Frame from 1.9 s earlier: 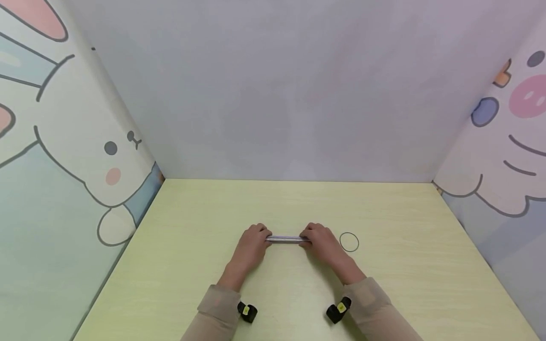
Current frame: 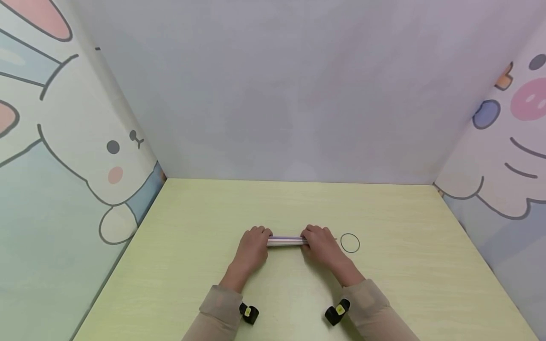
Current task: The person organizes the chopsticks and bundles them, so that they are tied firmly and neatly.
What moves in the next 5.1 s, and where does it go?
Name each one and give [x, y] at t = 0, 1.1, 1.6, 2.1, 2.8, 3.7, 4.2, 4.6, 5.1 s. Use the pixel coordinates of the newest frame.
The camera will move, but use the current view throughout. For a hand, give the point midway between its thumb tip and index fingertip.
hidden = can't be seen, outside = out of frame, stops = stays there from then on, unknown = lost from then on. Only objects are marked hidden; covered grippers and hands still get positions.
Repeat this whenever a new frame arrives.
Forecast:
bunch of pastel chopsticks: [289, 241] [288, 235] [285, 230] [283, 229] [280, 229] [277, 239] [275, 232] stops
dark blue elastic band: [350, 242] [350, 242] [350, 242] [350, 242] [350, 242] [350, 242] [348, 244] [348, 243] [342, 234]
left hand: [266, 244] [264, 234] [262, 220] [260, 221] [256, 222] [253, 226] stops
right hand: [304, 246] [305, 240] [304, 234] [320, 216] [316, 217] [344, 228] [352, 238] [354, 235] [350, 228]

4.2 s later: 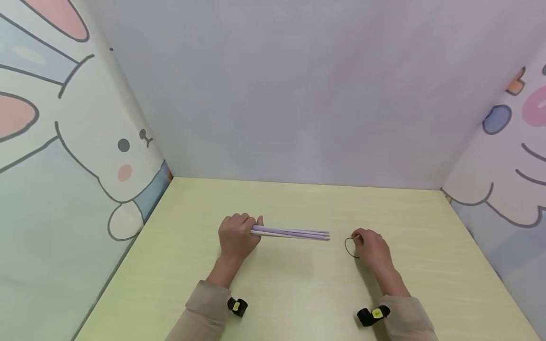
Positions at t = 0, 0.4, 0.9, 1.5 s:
dark blue elastic band: [353, 247] [353, 246] [347, 237] [345, 226]
right hand: [357, 242] [359, 238] [355, 231] [353, 221]

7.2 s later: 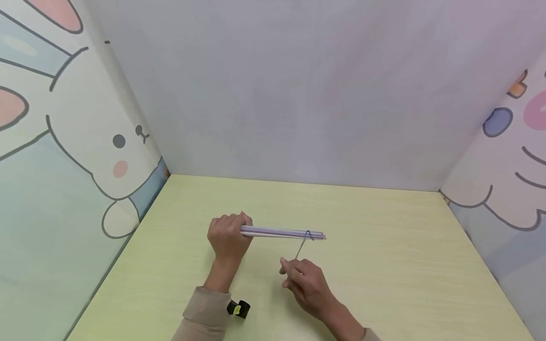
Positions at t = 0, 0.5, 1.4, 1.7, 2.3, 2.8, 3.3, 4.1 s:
bunch of pastel chopsticks: [273, 233] [276, 233] [278, 236] [278, 238] [275, 236] [276, 235] [282, 239] [284, 239]
dark blue elastic band: [305, 240] [314, 237] [316, 240] [318, 241] [318, 239] [313, 238] [314, 241] [315, 242]
left hand: [239, 224] [243, 224] [246, 227] [245, 228] [243, 227] [244, 226] [249, 227] [251, 229]
right hand: [282, 276] [322, 256] [328, 247] [326, 244] [328, 242] [323, 242] [316, 247] [316, 249]

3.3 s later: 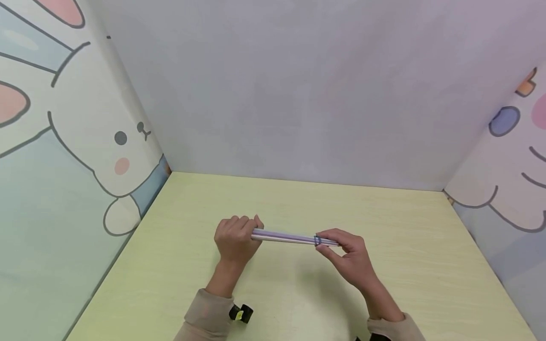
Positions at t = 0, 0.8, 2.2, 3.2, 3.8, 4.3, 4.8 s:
bunch of pastel chopsticks: [284, 238] [286, 238] [292, 243] [293, 240] [291, 239] [296, 241] [295, 241]
dark blue elastic band: [317, 241] [318, 242] [314, 247] [308, 242] stops
left hand: [251, 226] [253, 228] [260, 231] [261, 229] [258, 228] [265, 229] [264, 228]
right hand: [319, 246] [319, 248] [309, 252] [305, 248] [308, 245] [304, 248] [303, 245]

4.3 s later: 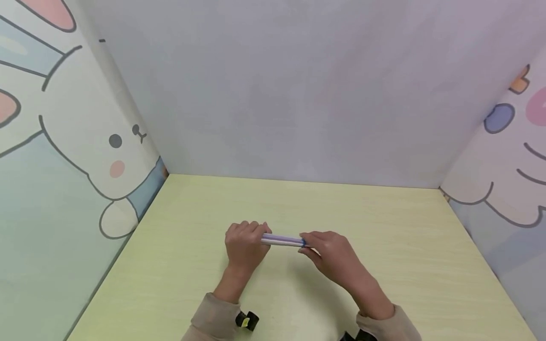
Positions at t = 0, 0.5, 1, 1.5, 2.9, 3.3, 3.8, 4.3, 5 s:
dark blue elastic band: [304, 242] [301, 242] [300, 244] [295, 242] [291, 244] [289, 246] [281, 243] [278, 238] [292, 237]
left hand: [261, 230] [261, 229] [261, 234] [262, 232] [263, 234] [267, 236] [260, 235] [260, 233] [261, 244]
right hand: [301, 249] [299, 246] [298, 249] [297, 248] [290, 249] [281, 252] [290, 250] [306, 243] [321, 242]

